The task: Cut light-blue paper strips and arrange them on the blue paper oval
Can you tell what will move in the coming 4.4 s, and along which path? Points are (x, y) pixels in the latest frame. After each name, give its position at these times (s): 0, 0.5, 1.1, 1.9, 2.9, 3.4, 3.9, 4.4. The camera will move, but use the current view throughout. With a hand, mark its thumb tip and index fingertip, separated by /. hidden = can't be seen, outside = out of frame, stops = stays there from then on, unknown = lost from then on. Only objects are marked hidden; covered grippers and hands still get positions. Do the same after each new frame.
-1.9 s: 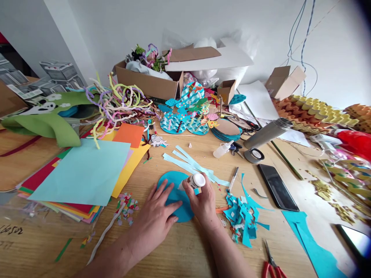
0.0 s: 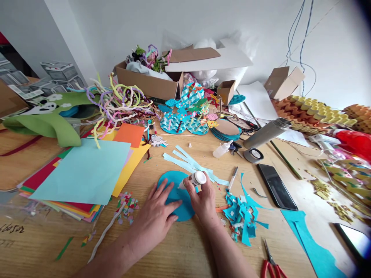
white glue bottle: (194, 180) (196, 179) (195, 179) (210, 185) (199, 197) (197, 198) stops
left hand: (176, 215)/(183, 203) (176, 215)/(183, 203) (176, 215)/(183, 203) (163, 199)/(174, 201) (168, 202)/(173, 198) stops
right hand: (187, 180)/(191, 181) (189, 179)/(192, 180) (188, 179)/(191, 181) (216, 178)/(209, 184) (195, 194)/(196, 196) (191, 196)/(193, 199) stops

